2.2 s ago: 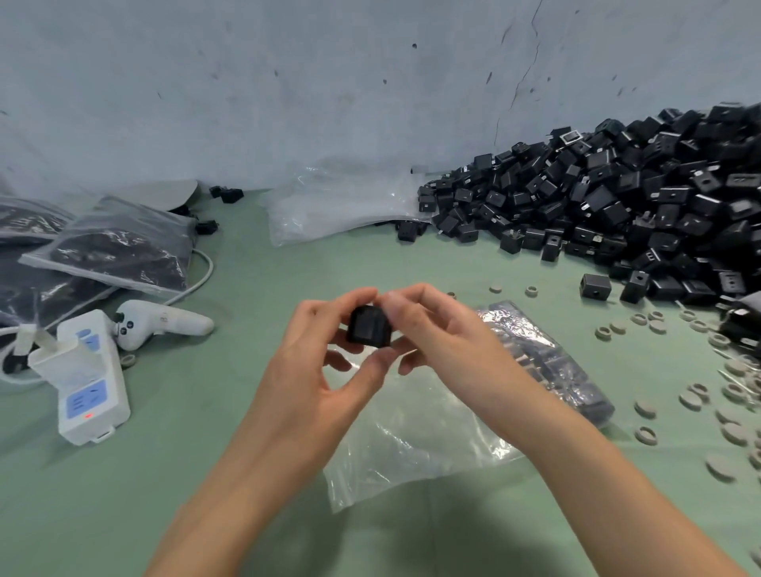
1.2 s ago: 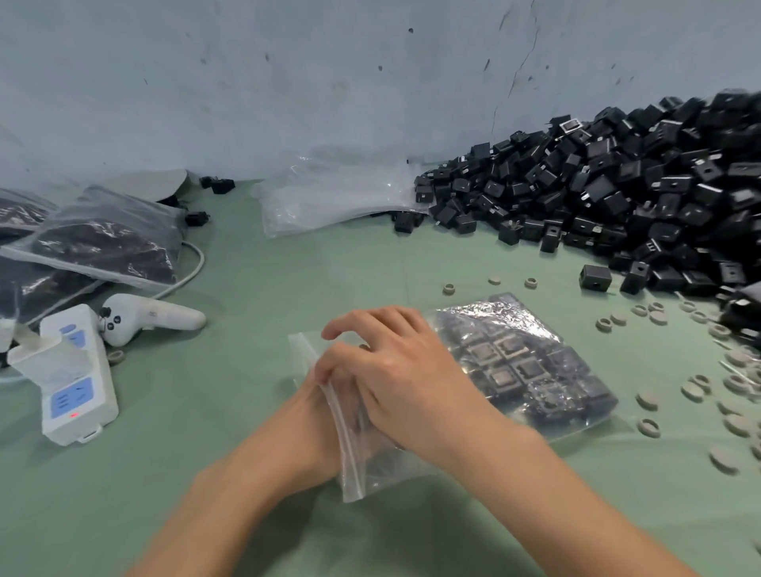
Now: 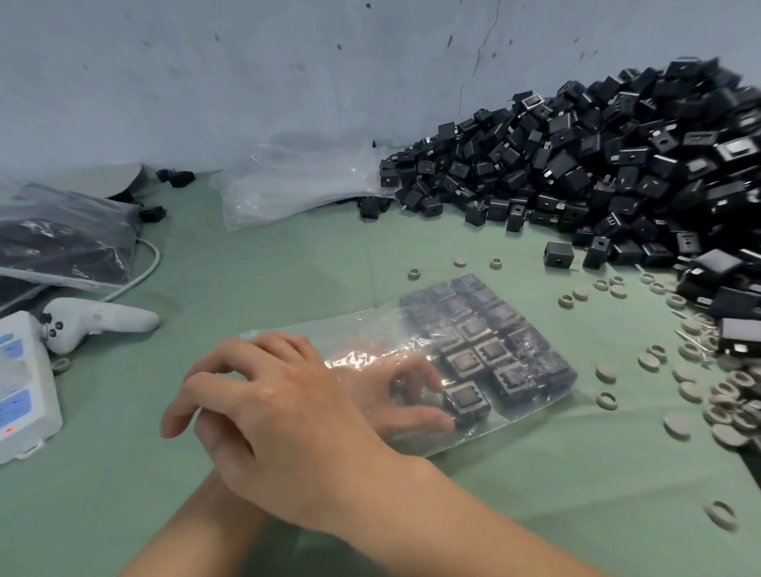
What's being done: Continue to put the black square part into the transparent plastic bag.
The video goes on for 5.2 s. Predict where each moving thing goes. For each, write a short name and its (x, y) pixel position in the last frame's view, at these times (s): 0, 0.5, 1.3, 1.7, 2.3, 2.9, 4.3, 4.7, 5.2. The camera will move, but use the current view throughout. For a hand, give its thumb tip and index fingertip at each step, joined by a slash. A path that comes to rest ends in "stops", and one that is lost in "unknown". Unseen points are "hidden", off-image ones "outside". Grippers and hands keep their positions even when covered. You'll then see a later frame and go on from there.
transparent zip bag with parts: (410, 375) (421, 376) (404, 389) (395, 387) stops
black square part: hidden hidden hidden hidden hidden (574, 242) (254, 396) (316, 381) (324, 367)
black square part: hidden hidden hidden hidden hidden (551, 258) (518, 279) (500, 283) (497, 284)
black square part: hidden hidden hidden hidden hidden (554, 220) (553, 269) (533, 270) (530, 273)
black square part: hidden hidden hidden hidden hidden (595, 208) (580, 245) (557, 248) (553, 249)
right hand: (211, 403)/(176, 411) (244, 355)/(209, 366) (532, 263)/(512, 251) (556, 273)/(617, 229) (540, 256)/(562, 251) (587, 181)/(561, 207) (582, 218)/(545, 221) (560, 221)/(525, 225) (558, 224)/(524, 226)

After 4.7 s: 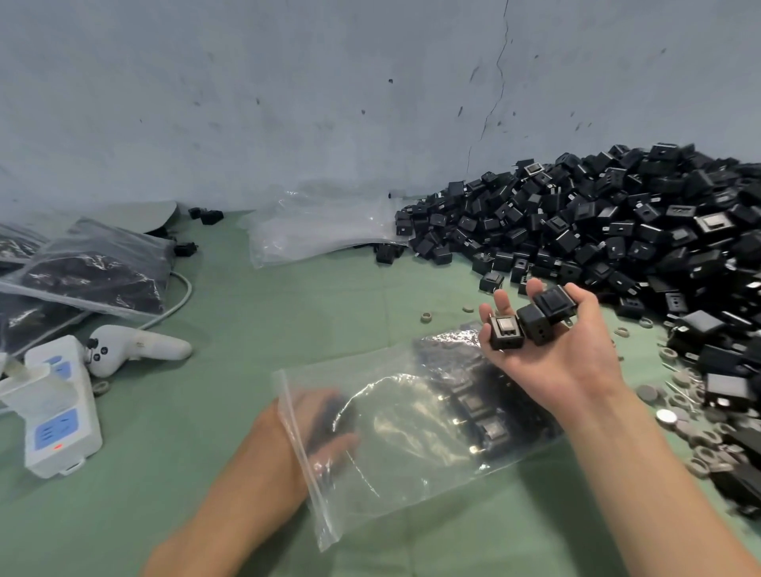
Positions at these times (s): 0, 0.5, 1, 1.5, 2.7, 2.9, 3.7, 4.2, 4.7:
black square part: (337, 414) (344, 401) (351, 383) (388, 359) (402, 354) stops
black square part: (505, 332) (503, 333) (501, 333) (499, 327) (491, 329) (487, 328) (378, 359) (252, 363) (352, 414)
black square part: (535, 322) (532, 325) (530, 324) (530, 320) (522, 323) (519, 323) (413, 352) (476, 334) (519, 330)
black square part: (555, 305) (552, 305) (550, 306) (550, 301) (542, 307) (541, 310) (430, 327) (493, 311) (535, 308)
left hand: (353, 435)/(346, 426) (356, 409)/(363, 401) (354, 403)/(363, 398) (391, 394)/(404, 370) (381, 398)/(407, 366) (367, 391)/(391, 373) (410, 374)/(390, 340) (258, 373)/(243, 345) (356, 427)/(364, 426)
right hand: (558, 282)/(528, 282) (556, 283)/(526, 284) (555, 284)/(526, 285) (555, 283)/(526, 279) (546, 289)/(518, 283) (542, 293)/(512, 285) (429, 308)/(400, 317) (495, 286)/(469, 287) (536, 283)/(525, 285)

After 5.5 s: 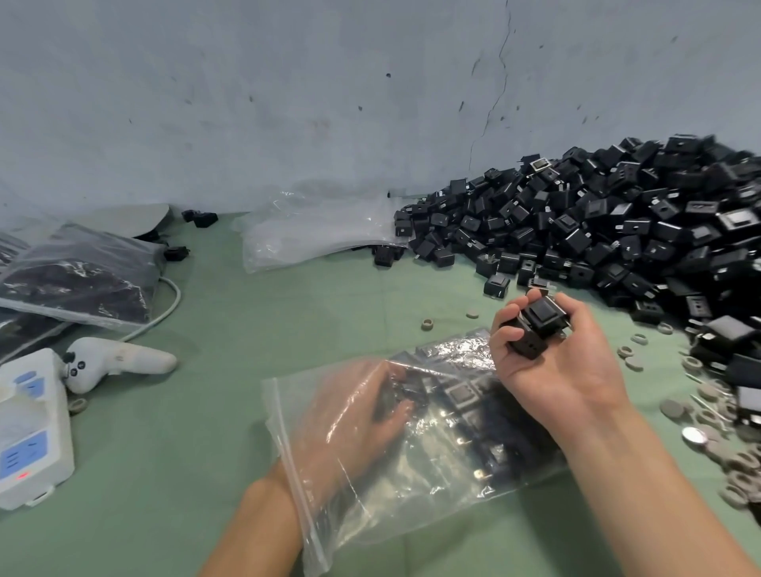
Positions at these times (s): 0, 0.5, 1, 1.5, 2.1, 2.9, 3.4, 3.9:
black square part: (527, 338) (528, 340) (487, 365) (340, 378) (248, 453) (378, 438) (414, 427) (424, 412)
black square part: (545, 316) (547, 317) (501, 333) (394, 396) (497, 342) (505, 338) (509, 336) (522, 335)
left hand: (415, 401)/(409, 373) (420, 398)/(411, 386) (255, 405)/(282, 414) (312, 366)/(327, 360) (253, 467)/(264, 437) (384, 451)/(393, 407) (418, 444)/(424, 399) (432, 421)/(428, 382)
right hand: (543, 290)/(531, 291) (544, 292)/(535, 292) (504, 309)/(476, 315) (328, 408)/(321, 331) (465, 323)/(450, 308) (479, 332)/(481, 305) (480, 328)/(483, 311) (499, 331)/(495, 316)

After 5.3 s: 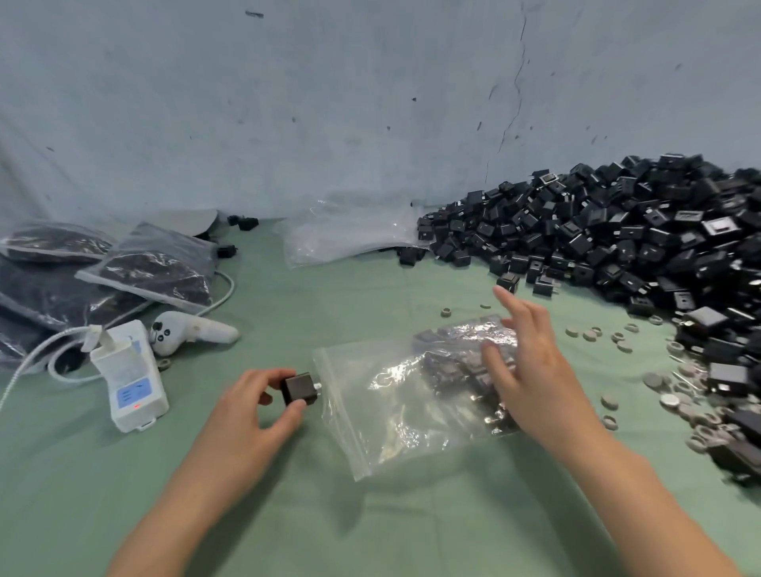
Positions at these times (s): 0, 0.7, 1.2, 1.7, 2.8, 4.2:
black square part: (298, 389) (404, 404) (420, 408) (448, 403) hidden hidden
left hand: (302, 406)/(301, 382) (393, 370)/(395, 378) (427, 421)/(403, 384) (446, 419)/(437, 371) (387, 382)/(363, 399) (365, 424)/(383, 396)
right hand: (481, 345)/(492, 287) (586, 318)/(625, 281) (660, 357)/(691, 344) (674, 352)/(704, 335) (618, 349)/(639, 343) (547, 301)/(535, 296)

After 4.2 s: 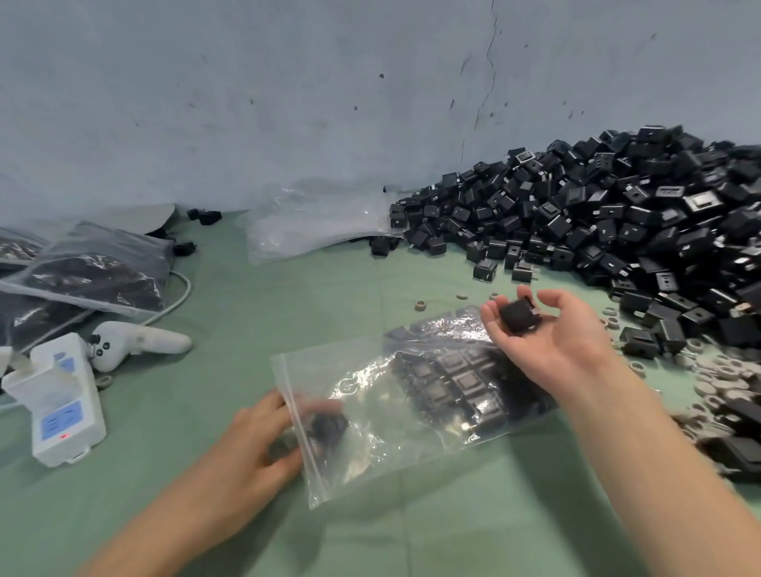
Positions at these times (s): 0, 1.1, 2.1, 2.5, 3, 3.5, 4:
black square part: (328, 428) (437, 437) (461, 426) (461, 426) hidden hidden hidden
black square part: (518, 314) (608, 295) hidden hidden hidden hidden hidden
handful of black square parts: hidden hidden hidden (598, 309) (640, 295) (700, 289) (689, 295)
left hand: (327, 444)/(346, 409) (414, 428)/(438, 394) (252, 293)/(240, 319) (511, 234)/(498, 248) (568, 298)/(591, 278) (632, 327)/(628, 306) (661, 380)/(660, 348)
right hand: (525, 291)/(512, 286) (595, 275)/(590, 291) (598, 313)/(633, 292) (566, 315)/(602, 288) (619, 295)/(635, 284) (721, 259)/(706, 261) (707, 253)/(690, 266)

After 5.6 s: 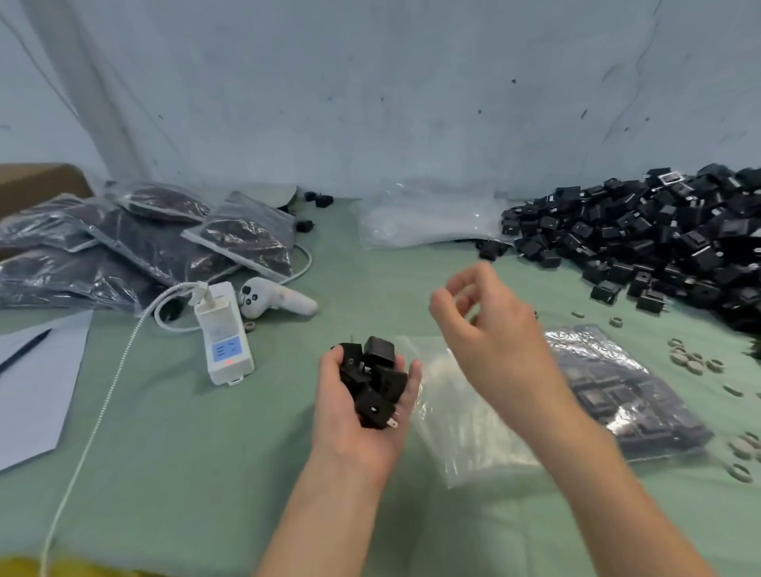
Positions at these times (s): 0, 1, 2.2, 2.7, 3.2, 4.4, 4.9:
transparent zip bag with parts: (541, 404) (563, 396) (530, 416) (525, 422) stops
handful of black square parts: (372, 381) (443, 422) (480, 452) stops
left hand: (352, 339)/(373, 345) (465, 360)/(478, 365) (445, 375)/(467, 366) (467, 361)/(450, 366) (496, 383)/(486, 363) (517, 383)/(507, 375) (509, 376)/(497, 386)
right hand: (432, 289)/(441, 296) (455, 353)/(469, 380) (531, 342)/(514, 338) stops

